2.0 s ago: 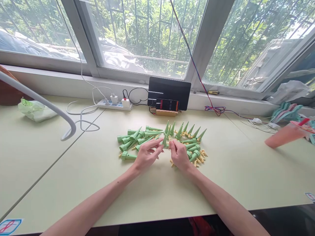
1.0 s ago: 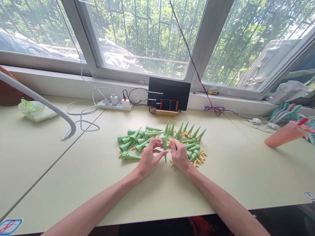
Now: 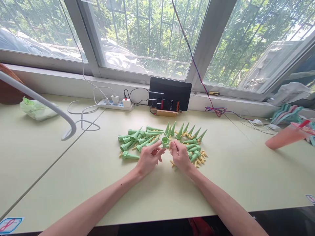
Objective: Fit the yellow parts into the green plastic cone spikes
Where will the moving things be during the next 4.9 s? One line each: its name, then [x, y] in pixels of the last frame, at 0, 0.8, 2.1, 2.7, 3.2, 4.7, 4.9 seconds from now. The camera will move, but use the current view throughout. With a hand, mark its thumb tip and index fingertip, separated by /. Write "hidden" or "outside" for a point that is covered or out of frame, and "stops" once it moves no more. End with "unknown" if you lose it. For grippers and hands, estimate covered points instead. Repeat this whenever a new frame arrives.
green plastic cone spike: [165, 142] [164, 147] [166, 143] [167, 145] [168, 149] [166, 143] [166, 143]
left hand: [167, 150]/[166, 150] [161, 144]/[166, 141] [163, 149]/[168, 139] [164, 147]/[169, 143] [168, 150]/[170, 145] [166, 151]/[166, 139] [166, 149]/[167, 137]

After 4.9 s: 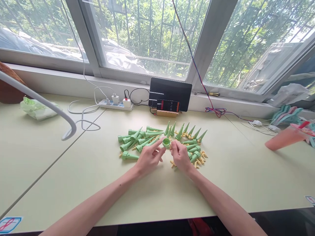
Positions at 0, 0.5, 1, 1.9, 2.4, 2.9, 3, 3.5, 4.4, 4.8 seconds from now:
green plastic cone spike: [166, 143] [167, 144] [164, 149] [165, 142] [166, 147] [165, 148] [165, 148] [166, 147] [166, 146] [167, 143]
left hand: [166, 149]/[167, 138] [162, 147]/[168, 140] [162, 146]/[170, 142] [166, 151]/[167, 135] [163, 149]/[169, 142] [162, 150]/[171, 144] [162, 150]/[171, 144] [164, 151]/[170, 146] [166, 150]/[164, 143] [163, 148]/[165, 140]

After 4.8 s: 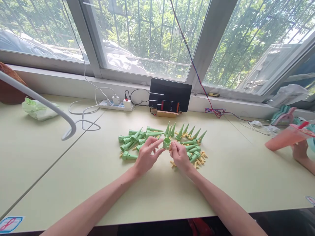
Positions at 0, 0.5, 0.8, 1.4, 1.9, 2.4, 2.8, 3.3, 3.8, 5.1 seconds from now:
left hand: [164, 148]/[165, 140] [163, 150]/[166, 142] [162, 149]/[167, 141] [160, 146]/[166, 145] [162, 147]/[167, 145] [165, 151]/[166, 140] [166, 155]/[166, 138] [160, 152]/[172, 144] [161, 141]/[160, 150] [167, 152]/[163, 154]

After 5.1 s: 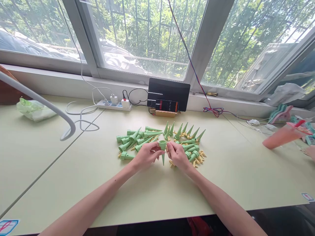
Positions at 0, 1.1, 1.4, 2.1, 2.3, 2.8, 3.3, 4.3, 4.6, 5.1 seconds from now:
left hand: [165, 152]/[162, 154] [160, 138]/[158, 149] [164, 144]/[163, 153] [165, 153]/[160, 155] [162, 152]/[166, 148] [163, 142]/[163, 148] [167, 150]/[161, 151] [164, 147]/[165, 137] stops
right hand: [167, 143]/[170, 153] [170, 142]/[172, 151] [167, 145]/[169, 154] [166, 144]/[171, 154] [166, 144]/[169, 154] [170, 141]/[172, 151] [167, 144]/[171, 153] [161, 149]/[164, 153] [160, 151]/[163, 155] [161, 150]/[163, 156]

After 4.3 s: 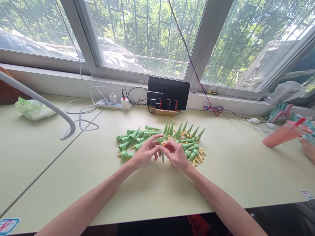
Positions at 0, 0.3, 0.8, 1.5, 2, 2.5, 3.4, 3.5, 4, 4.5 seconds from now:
green plastic cone spike: [161, 147] [162, 147] [162, 147] [160, 145] [158, 152] stops
left hand: [164, 146]/[165, 136] [163, 146]/[165, 137] [164, 147]/[165, 138] [162, 143]/[162, 135] [160, 148]/[160, 144] [167, 156]/[163, 160] [168, 162]/[171, 162] [168, 162]/[169, 165] [165, 161]/[164, 168] [164, 158]/[162, 166]
right hand: [161, 148]/[164, 151] [160, 149]/[163, 154] [160, 149]/[163, 155] [161, 148]/[166, 154] [175, 136]/[175, 143] [174, 137]/[175, 148] [173, 143]/[172, 144] [173, 145]/[173, 146] [174, 148]/[175, 153] [171, 145]/[170, 150]

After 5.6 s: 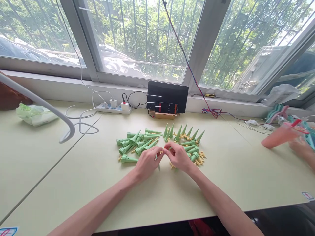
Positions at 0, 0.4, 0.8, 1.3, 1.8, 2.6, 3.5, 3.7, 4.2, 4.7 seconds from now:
green plastic cone spike: [157, 157] [157, 157] [157, 157] [157, 157] [158, 154] [158, 153] [159, 150] stops
small yellow plastic part: [163, 149] [162, 150] [163, 148] [166, 144] stops
left hand: [163, 152]/[162, 156] [162, 151]/[162, 151] [160, 150]/[163, 152] [161, 151]/[160, 146] [161, 154]/[160, 145] [160, 154]/[160, 146] [161, 151]/[160, 143] stops

